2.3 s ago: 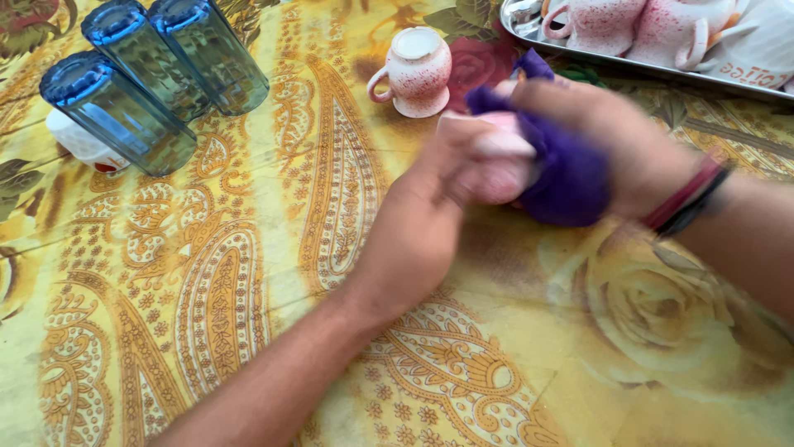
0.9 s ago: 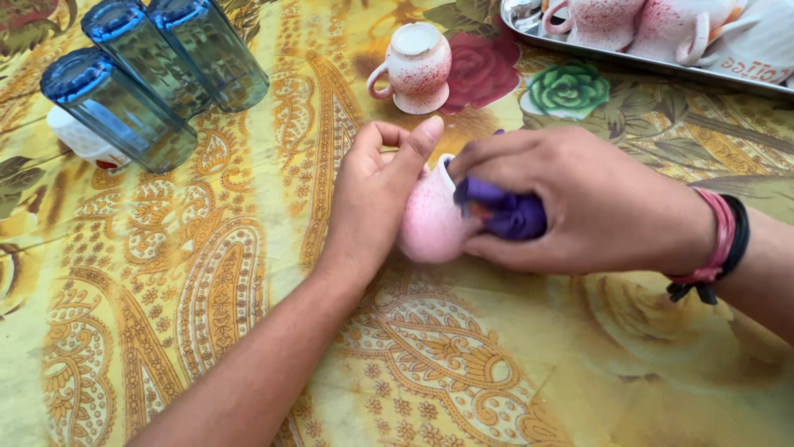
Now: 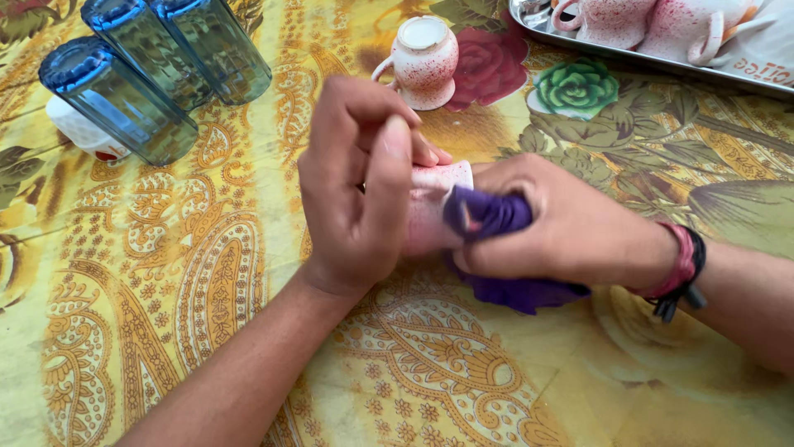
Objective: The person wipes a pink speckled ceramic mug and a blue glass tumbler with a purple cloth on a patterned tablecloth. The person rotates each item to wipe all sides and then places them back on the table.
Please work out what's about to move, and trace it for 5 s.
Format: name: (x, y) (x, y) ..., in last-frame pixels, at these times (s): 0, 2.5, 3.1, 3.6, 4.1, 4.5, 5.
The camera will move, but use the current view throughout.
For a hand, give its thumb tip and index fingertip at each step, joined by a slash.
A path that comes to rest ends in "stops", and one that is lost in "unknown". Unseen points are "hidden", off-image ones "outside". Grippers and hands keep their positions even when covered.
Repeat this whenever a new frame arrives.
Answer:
pink speckled ceramic mug: (432, 209) hidden outside outside hidden hidden hidden
blue glass tumbler: (119, 102) (119, 102) (119, 102) (119, 102) (119, 102) (118, 133) (238, 193)
purple cloth: (506, 246) (382, 178) (533, 252) (510, 182) (501, 179) stops
right hand: (466, 267)/(489, 255) (498, 221)/(481, 189) (494, 187)/(489, 141) (496, 157)/(488, 131) (484, 160)/(488, 146) (485, 161)/(481, 141) (491, 163)/(479, 145)

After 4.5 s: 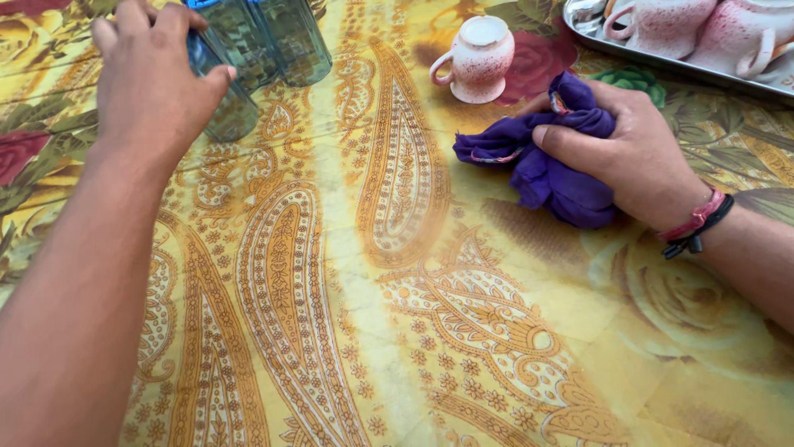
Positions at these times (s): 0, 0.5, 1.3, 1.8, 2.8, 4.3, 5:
blue glass tumbler: (221, 84) (330, 138) (489, 172) (468, 224) (473, 195) (453, 209) (471, 197)
purple cloth: (552, 156) (556, 156) (559, 160) (476, 184) (472, 113) (472, 203) (490, 123)
left hand: (231, 80)/(193, 28) (377, 188)/(360, 136) (476, 89)/(468, 132) (425, 80)/(462, 133) (403, 81)/(443, 107) (405, 86)/(443, 141) (435, 85)/(466, 118)
right hand: (539, 138)/(536, 123) (545, 140)/(533, 125) (533, 160)/(550, 125) (466, 215)/(464, 171) (451, 117)/(465, 83) (453, 209)/(463, 187) (469, 142)/(476, 115)

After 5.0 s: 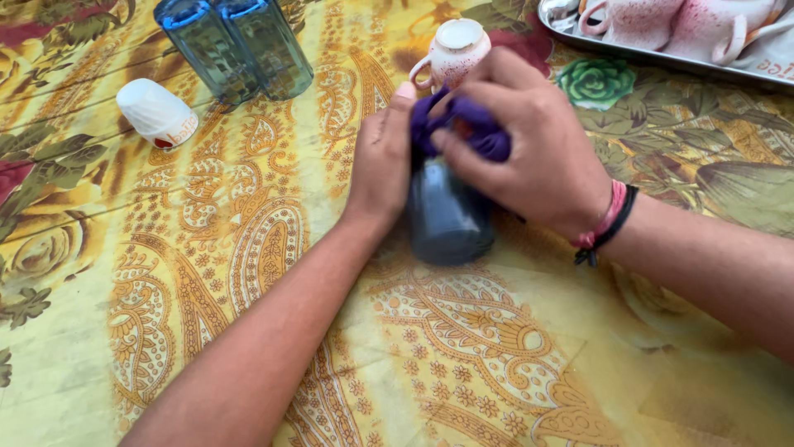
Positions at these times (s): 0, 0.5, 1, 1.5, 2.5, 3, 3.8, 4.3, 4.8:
blue glass tumbler: (448, 201) (441, 212) (441, 218) (473, 210) (479, 183) (462, 94) (398, 125) (415, 131) (423, 121)
purple cloth: (459, 127) (441, 170) (441, 198) (507, 87) (527, 105) (571, 46) (449, 194) (447, 218) (452, 197)
left hand: (406, 91)/(441, 121) (430, 103)/(438, 123) (424, 111)/(457, 116) (452, 139)/(466, 159) (450, 89)/(450, 98) (485, 176)/(451, 70) (350, 59)/(392, 94) (354, 62)/(372, 84) (360, 61)/(392, 76)
right hand: (440, 147)/(445, 119) (433, 205)/(427, 177) (443, 217)/(429, 189) (477, 105)/(479, 72) (465, 130)/(467, 104) outside/(563, 3) (465, 183)/(437, 142) (438, 206)/(441, 199) (466, 169)/(468, 155)

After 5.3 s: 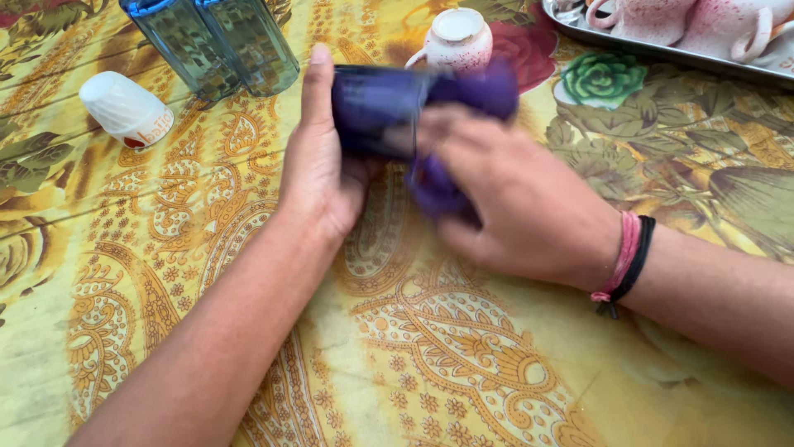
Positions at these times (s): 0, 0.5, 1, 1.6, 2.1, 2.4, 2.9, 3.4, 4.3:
blue glass tumbler: (387, 112) (425, 128) (469, 183) (456, 149) (478, 184) (456, 145) (509, 182) (503, 167) (466, 152)
purple cloth: (453, 143) (446, 233) (560, 156) (582, 138) (564, 201) (635, 101) (533, 148) (596, 141) (557, 137)
left hand: (321, 54)/(368, 73) (359, 72)/(389, 44) (419, 109)/(443, 146) (424, 192)/(418, 114) (497, 233)/(473, 117) (427, 77)/(487, 126) (457, 115)/(534, 153) (497, 108)/(531, 128) (429, 84)/(490, 110)
right hand: (446, 211)/(414, 141) (449, 252)/(406, 172) (555, 231)/(517, 216) (579, 161)/(579, 82) (594, 225)/(546, 163) (613, 117)/(595, 80) (549, 183)/(526, 123) (613, 150)/(595, 102) (538, 186)/(527, 145)

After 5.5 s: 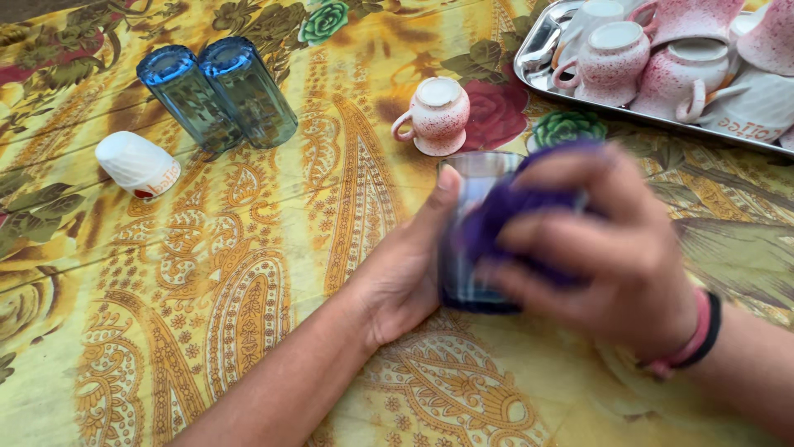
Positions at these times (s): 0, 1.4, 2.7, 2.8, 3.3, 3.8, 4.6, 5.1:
blue glass tumbler: (478, 233) (447, 230) (448, 233) (459, 229) (449, 224) (455, 223) (467, 214) (407, 202)
purple cloth: (527, 214) (501, 184) (500, 185) (515, 172) (491, 206) (504, 180) (570, 139) (511, 226)
left hand: (445, 170)/(509, 191) (401, 172)/(458, 177) (423, 174)/(483, 193) (431, 176)/(488, 203) (431, 174)/(486, 188) (430, 181)/(473, 190) (450, 189)/(458, 186) (342, 145)/(382, 170)
right hand: (493, 257)/(519, 234) (469, 202)/(459, 187) (470, 226)/(467, 207) (486, 193)/(481, 172) (473, 263)/(449, 250) (479, 213)/(470, 198) (537, 125)/(565, 83) (484, 222)/(473, 137)

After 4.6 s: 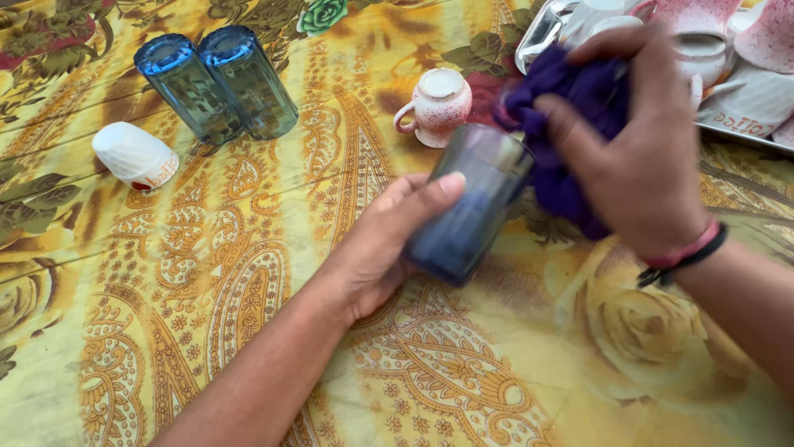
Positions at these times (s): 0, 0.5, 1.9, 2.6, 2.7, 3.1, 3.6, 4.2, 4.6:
blue glass tumbler: (469, 205) (409, 194) (437, 228) (432, 218) (436, 217) (440, 202) (434, 204) (444, 225) (454, 239)
purple cloth: (571, 130) (513, 215) (533, 337) (517, 318) (519, 329) (518, 329) (534, 332) (561, 264) (564, 226)
left hand: (453, 179)/(459, 178) (346, 137)/(385, 162) (366, 155)/(404, 183) (403, 143)/(410, 170) (398, 144)/(404, 167) (395, 147)/(407, 151) (405, 164)/(404, 155) (439, 205)/(465, 155) (465, 206)/(446, 160)
right hand: (538, 116)/(566, 76) (487, 212)/(476, 128) (473, 287)/(432, 237) (474, 268)/(465, 244) (459, 278)/(438, 239) (457, 269)/(431, 222) (460, 293)/(421, 220) (489, 210)/(490, 183) (525, 159)/(540, 143)

